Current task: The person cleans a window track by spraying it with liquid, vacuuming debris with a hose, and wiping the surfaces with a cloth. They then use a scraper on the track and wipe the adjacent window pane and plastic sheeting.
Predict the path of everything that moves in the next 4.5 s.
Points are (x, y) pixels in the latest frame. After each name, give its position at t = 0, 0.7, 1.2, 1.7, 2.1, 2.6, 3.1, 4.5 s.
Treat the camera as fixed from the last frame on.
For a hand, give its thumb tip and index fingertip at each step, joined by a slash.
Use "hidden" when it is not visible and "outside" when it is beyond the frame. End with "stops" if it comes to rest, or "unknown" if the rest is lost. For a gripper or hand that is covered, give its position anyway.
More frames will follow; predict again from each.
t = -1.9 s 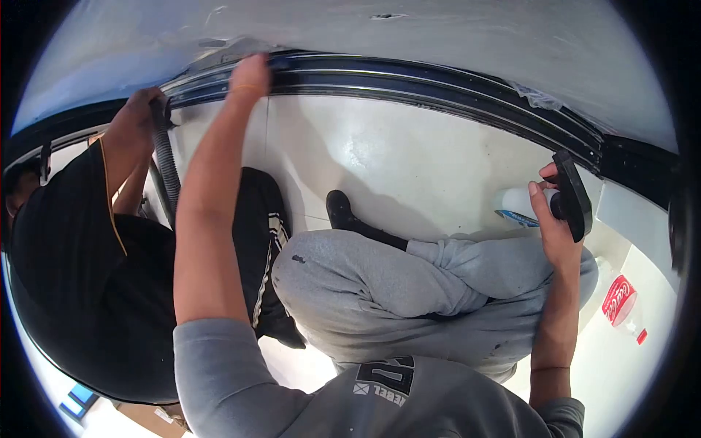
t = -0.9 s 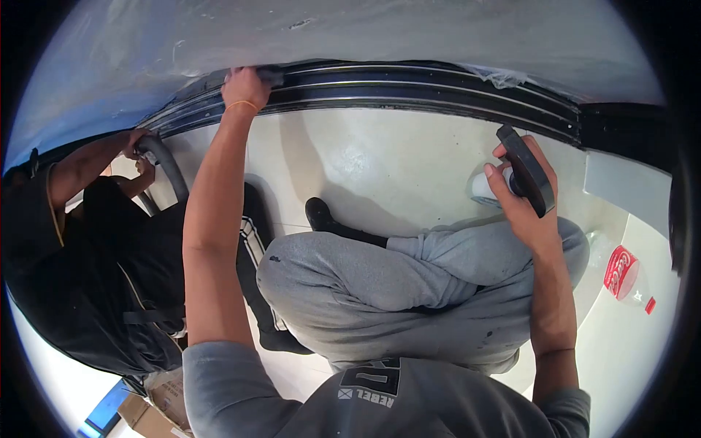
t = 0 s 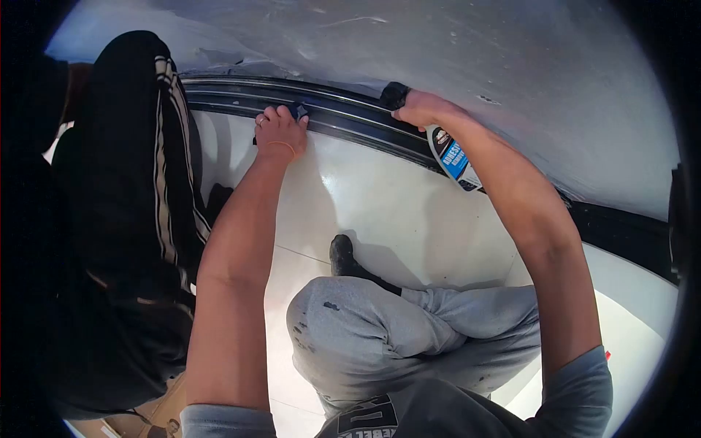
white spray bottle with black trigger: (441, 146) (402, 122) (363, 110) (354, 104) (398, 123) (497, 196) (547, 263) (541, 250)
gray, navy and red cloth: (295, 112) (296, 111) (294, 111) (295, 110) (296, 111) (289, 112) (428, 108) hidden
left hand: (305, 120)/(279, 117) (308, 118)/(282, 115) (305, 117)/(281, 114) (306, 118)/(281, 113) (306, 119)/(281, 113) (291, 124)/(275, 115) (417, 111)/(420, 96) (399, 110)/(401, 94)
right hand: (388, 113)/(415, 124) (336, 101)/(358, 103) (301, 89)/(321, 83) (289, 83)/(307, 76) (337, 95)/(358, 90) (473, 176)/(482, 161) (538, 254)/(547, 245) (532, 251)/(541, 234)

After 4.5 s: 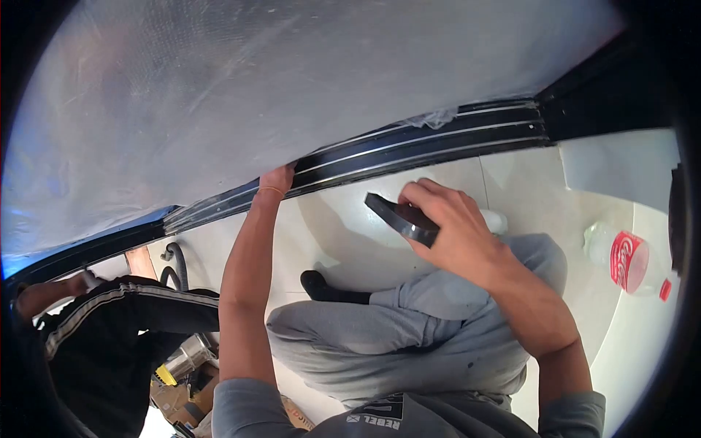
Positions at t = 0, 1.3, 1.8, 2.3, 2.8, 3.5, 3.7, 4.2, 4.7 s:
white spray bottle with black trigger: (427, 224) (446, 222) (438, 225) (431, 250) stops
gray, navy and red cloth: hidden (270, 257) (276, 266) (273, 261) (280, 259) stops
left hand: (295, 156)/(290, 141) (250, 252)/(249, 245) (264, 257)/(266, 251) (269, 257)/(264, 248) (272, 254)/(266, 246) (277, 254)/(271, 246) stops
right hand: (413, 232)/(412, 208) (397, 212)/(408, 200) (397, 211)/(404, 201) (385, 244)/(403, 231) (383, 247)/(402, 230) (380, 229)/(391, 219) (381, 228)/(395, 217) (378, 234)/(391, 221) (379, 238)/(396, 220)

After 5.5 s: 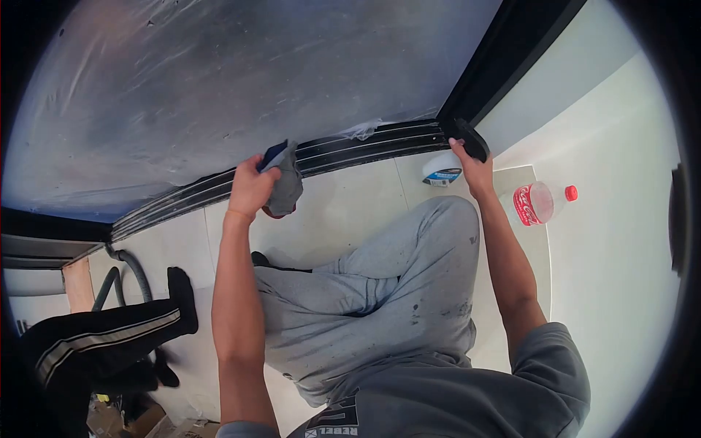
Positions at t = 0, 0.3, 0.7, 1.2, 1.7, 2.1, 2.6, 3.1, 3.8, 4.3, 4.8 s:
white spray bottle with black trigger: (448, 164) (447, 165) (413, 157) stops
gray, navy and red cloth: (283, 181) (295, 193) (318, 181) (324, 163) (272, 162) (256, 152) (252, 161) (253, 162) (250, 159) (252, 169) (249, 167)
left hand: (276, 172)/(273, 163) (294, 181)/(286, 171) (305, 165)/(302, 153) (280, 161)/(269, 165) (274, 184)/(276, 192) (291, 195)/(294, 202) (288, 196)/(293, 198) (293, 196)/(296, 194) (297, 188)/(298, 189) (286, 191)/(291, 190) (287, 191)/(289, 187)
right hand: (451, 140)/(454, 144) (446, 150)/(452, 145) (421, 210)/(428, 185) (322, 151)/(321, 147) (273, 164)/(269, 157) (260, 154)/(254, 149) (257, 167)/(247, 160) (263, 168)/(248, 161) (254, 159)/(247, 151) (259, 173)/(248, 164) (245, 169)/(245, 161)

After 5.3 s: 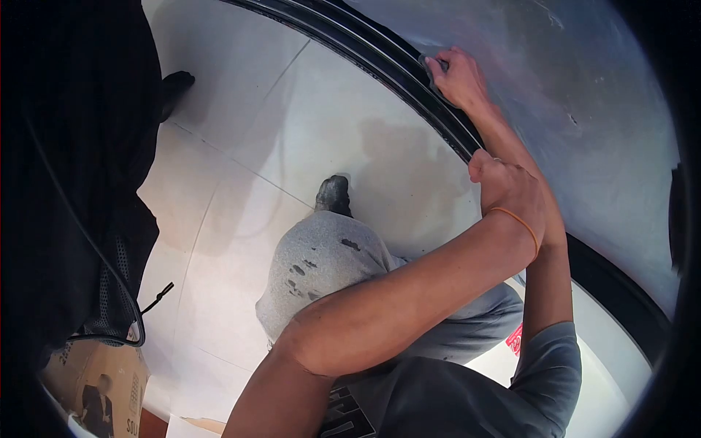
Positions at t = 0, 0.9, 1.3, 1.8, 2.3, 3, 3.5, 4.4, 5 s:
gray, navy and red cloth: (434, 70) (431, 67) (394, 39) (456, 98) (387, 36) (502, 154) (360, 21) (443, 91) (438, 85)
left hand: (510, 214)/(509, 207) (535, 164)/(525, 145) (557, 150)/(547, 127) (543, 166)/(539, 139) (550, 168)/(549, 152) (536, 143)/(525, 131) (572, 149)/(574, 142) (562, 169)/(552, 166) (546, 199)/(535, 183)
right hand: (430, 59)/(436, 59) (435, 74)/(431, 56) (395, 39)/(391, 26) (457, 98)/(455, 87) (392, 48)/(390, 36) (507, 162)/(504, 150) (363, 27)/(361, 18) (447, 94)/(451, 83) (438, 93)/(445, 77)

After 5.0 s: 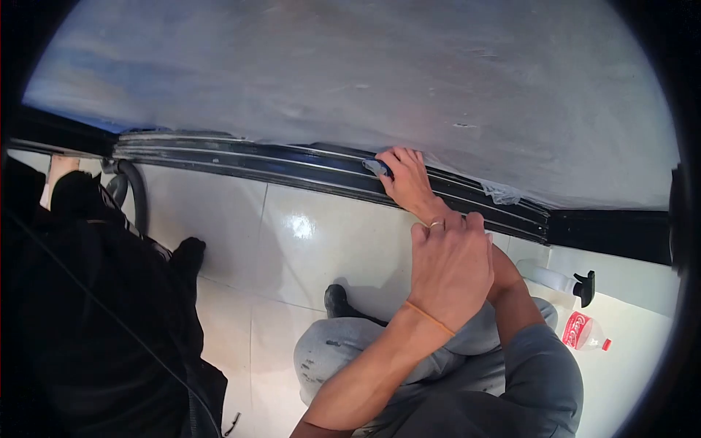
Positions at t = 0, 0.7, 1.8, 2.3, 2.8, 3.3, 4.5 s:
white spray bottle with black trigger: (553, 280) (553, 280) (553, 280) (553, 280) (561, 286) (553, 270) (479, 265)
gray, navy and red cloth: (379, 168) (372, 173) (469, 257) (491, 244) (485, 267) (474, 257) (379, 181)
left hand: (485, 238)/(471, 228) (486, 242)/(477, 226) (472, 244)/(452, 202) (495, 238)/(487, 232) (489, 247)/(501, 228) (484, 220)/(481, 217) (391, 162)/(379, 151)
right hand: (383, 173)/(381, 157) (372, 190)/(367, 167) (464, 238)/(455, 225) (582, 308)/(593, 294) (570, 294)/(577, 273) (570, 260)/(581, 246) (471, 254)/(471, 240)

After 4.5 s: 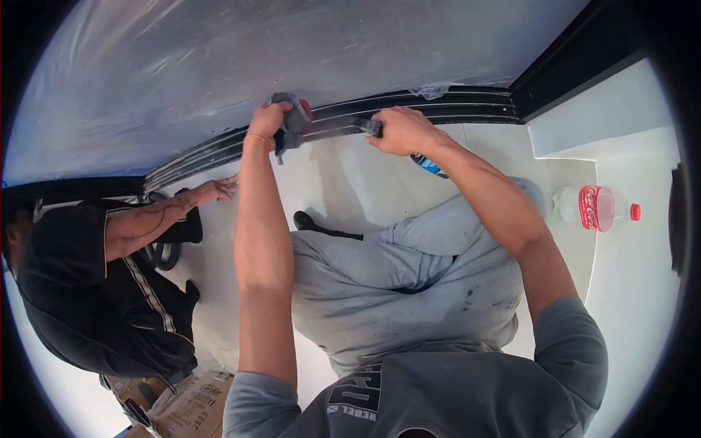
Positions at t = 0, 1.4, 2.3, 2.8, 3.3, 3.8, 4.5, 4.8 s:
white spray bottle with black trigger: (419, 155) (424, 155) (423, 152) (432, 143) (434, 145) (456, 142) (510, 133) (513, 132)
gray, navy and red cloth: (291, 120) (300, 130) (334, 128) (235, 145) (343, 108) (266, 136) (435, 104) (351, 111)
left hand: (288, 104)/(286, 102) (329, 124)/(311, 118) (353, 126)/(333, 120) (245, 142)/(241, 147) (360, 122)/(354, 108) (279, 132)/(270, 130) (450, 124)/(444, 107) (357, 123)/(349, 114)
right hand: (373, 138)/(379, 130) (378, 139)/(390, 123) (382, 132)/(392, 109) (403, 125)/(407, 114) (403, 124)/(407, 115) (417, 116)/(425, 100) (477, 104)/(487, 101) (479, 102)/(488, 101)

